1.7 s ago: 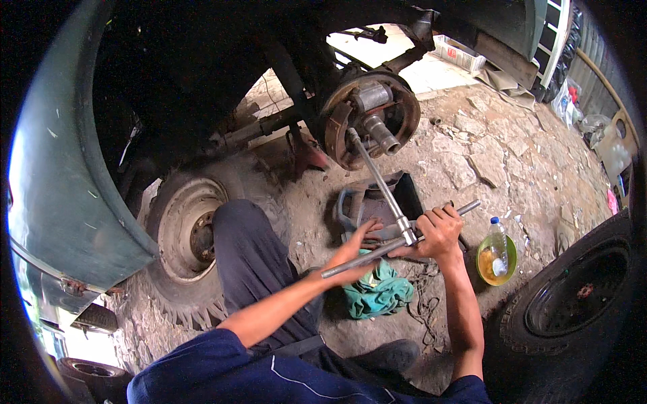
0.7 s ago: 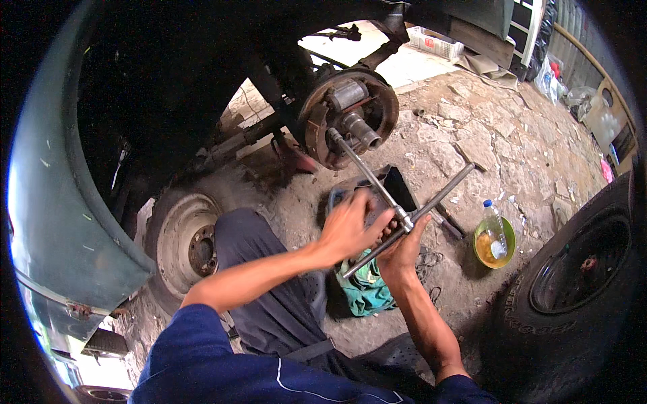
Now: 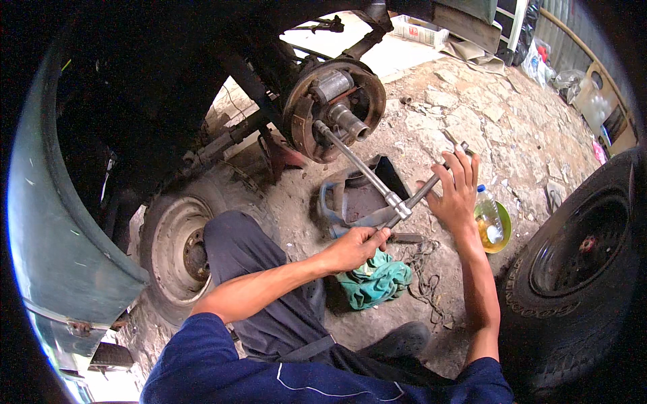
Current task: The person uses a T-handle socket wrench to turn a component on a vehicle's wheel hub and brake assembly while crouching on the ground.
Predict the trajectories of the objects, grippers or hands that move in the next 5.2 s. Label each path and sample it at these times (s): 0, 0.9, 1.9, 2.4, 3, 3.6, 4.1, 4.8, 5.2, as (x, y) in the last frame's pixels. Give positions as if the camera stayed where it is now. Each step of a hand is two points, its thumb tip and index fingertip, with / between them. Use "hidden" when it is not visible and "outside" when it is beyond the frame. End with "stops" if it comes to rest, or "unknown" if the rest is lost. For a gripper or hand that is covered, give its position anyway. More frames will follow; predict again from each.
left hand: (389, 234)/(383, 247) (342, 248)/(366, 229) (441, 204)/(421, 190) (395, 229)/(381, 240) (395, 224)/(394, 238) (298, 202)/(323, 185) (486, 147)/(472, 149) (405, 224)/(376, 222) (386, 228)/(382, 242)
right hand: (427, 184)/(438, 165) (414, 202)/(429, 196) (369, 234)/(335, 246) (360, 267)/(365, 264) (419, 200)/(443, 180) (411, 206)/(434, 195) (394, 232)/(370, 248) (372, 235)/(343, 244) (373, 262)/(378, 262)

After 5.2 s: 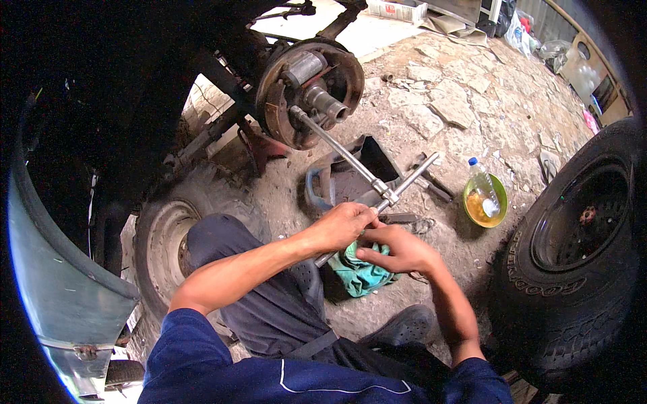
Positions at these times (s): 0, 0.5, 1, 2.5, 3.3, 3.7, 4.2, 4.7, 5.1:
steel T-handle socket wrench: (384, 190) (389, 181) (388, 183) (383, 185) (392, 171) (386, 178) (389, 179) (386, 181) (391, 173)
left hand: (375, 211)/(373, 226) (347, 185)/(374, 200) (253, 245)/(319, 219) (420, 194)/(391, 183) (398, 183)/(399, 203) (387, 192)/(390, 203) (319, 207)/(346, 208) (302, 195)/(308, 228) (296, 145)/(341, 164)
right hand: (365, 248)/(370, 248) (404, 184)/(426, 159) (402, 188)/(427, 164) (380, 217)/(343, 232) (422, 179)/(444, 154) (409, 172)/(437, 148) (410, 176)/(441, 151) (404, 181)/(436, 155) (403, 184)/(415, 181)

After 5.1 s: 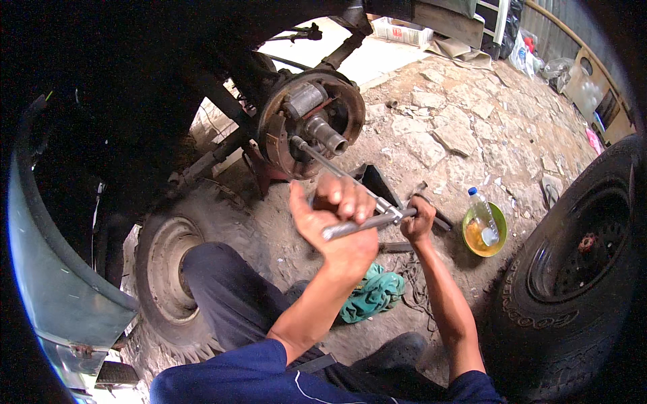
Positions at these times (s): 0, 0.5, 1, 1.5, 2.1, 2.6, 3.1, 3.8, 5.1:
steel T-handle socket wrench: (386, 207) (378, 207) (380, 209) (378, 215) (384, 213) (378, 220) (374, 224) (376, 217) (374, 217)
left hand: (292, 182)/(333, 203) (455, 151)/(443, 157) (442, 178)/(437, 178) (393, 236)/(374, 220) (385, 239)/(375, 258) (347, 238)/(368, 258) (281, 242)/(290, 236) (255, 217)/(271, 221) (324, 188)/(337, 221)
right hand: (399, 216)/(414, 212) (385, 243)/(364, 256) (315, 268)/(321, 263) (368, 253)/(323, 269) (412, 238)/(431, 219) (404, 204)/(430, 192) (409, 203)/(428, 193) (402, 208)/(417, 209) (391, 222)/(403, 226)

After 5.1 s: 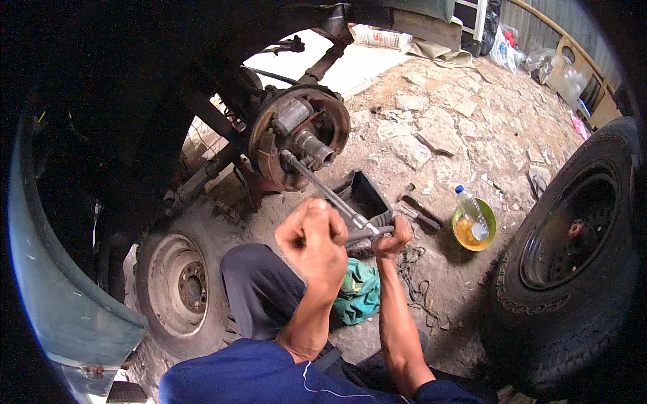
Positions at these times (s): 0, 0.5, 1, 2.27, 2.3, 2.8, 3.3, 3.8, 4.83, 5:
steel T-handle socket wrench: (363, 223) (357, 211) (355, 223) (374, 218) (374, 217) (370, 219) (374, 220) (382, 219) (368, 222) (377, 227)
left hand: (315, 202)/(328, 230) (375, 171)/(375, 202) (372, 211)/(377, 236) (286, 285)/(336, 280) (285, 285)/(335, 280) (291, 293)/(336, 283) (314, 278)/(353, 278) (322, 275)/(357, 279) (438, 194)/(424, 192) (430, 213)/(418, 200)
right hand: (380, 226)/(392, 229) (380, 222)/(387, 230) (357, 230)/(363, 220) (374, 215)/(373, 207) (374, 215)/(373, 206) (371, 215)/(368, 209) (374, 217)/(372, 209) (395, 224)/(412, 201) (355, 254)/(335, 257) (365, 254)/(336, 261)

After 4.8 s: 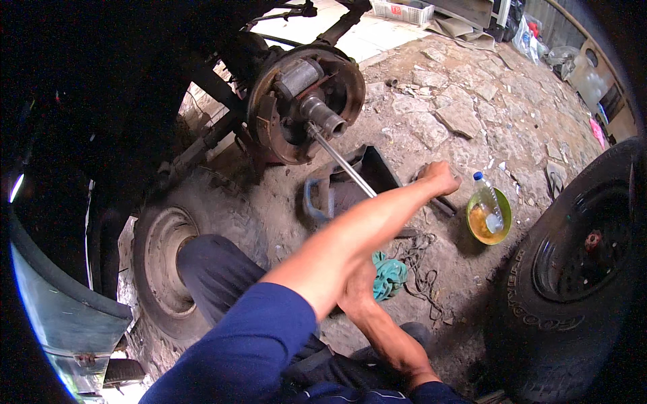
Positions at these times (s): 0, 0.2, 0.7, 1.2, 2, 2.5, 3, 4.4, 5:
steel T-handle socket wrench: (382, 204) (392, 211) (392, 213) (396, 209) (395, 208) (397, 200) (390, 194) (403, 202) (396, 206)
left hand: (459, 181)/(443, 176) (451, 202)/(439, 185) (391, 230)/(385, 248) (391, 225)/(385, 243) (265, 205)/(310, 238) (494, 119)/(472, 137) (480, 134)/(463, 132) (407, 213)/(401, 228) (378, 239)/(360, 264)
right hand: (366, 239)/(343, 241) (376, 240)/(344, 246) (361, 253)/(355, 261) (410, 210)/(434, 185) (406, 205)/(422, 202) (393, 222)/(379, 242) (388, 224)/(364, 247) (430, 185)/(443, 162) (434, 173)/(445, 167)

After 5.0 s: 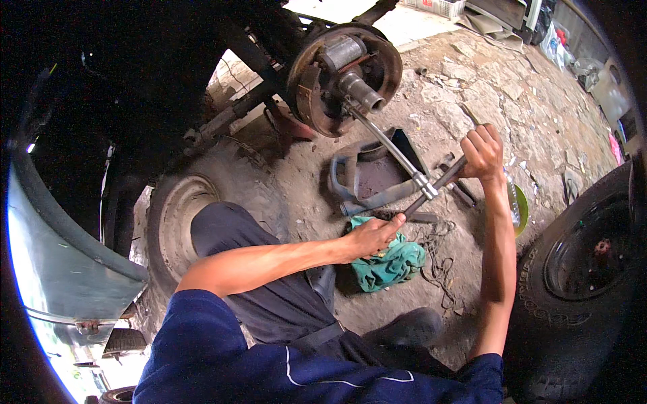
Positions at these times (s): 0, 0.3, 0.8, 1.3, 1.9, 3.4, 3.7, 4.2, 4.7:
steel T-handle socket wrench: (424, 184) (424, 183) (420, 187) (411, 194) (415, 193) (423, 178) (428, 176) (412, 182) (438, 192)
left hand: (404, 216)/(383, 239) (405, 216)/(380, 240) (393, 221)/(372, 244) (316, 206)/(353, 210) (289, 219)/(332, 220) (386, 168)/(381, 190) (427, 150)/(413, 175) (386, 162)/(379, 192) (363, 185)/(388, 203)
right hand: (461, 156)/(472, 151) (460, 150)/(470, 148) (450, 162)/(463, 167) (429, 187)/(457, 176) (426, 194)/(451, 175) (460, 174)/(446, 183) (458, 176)/(446, 180) (405, 190)/(411, 162) (437, 223)/(432, 193)

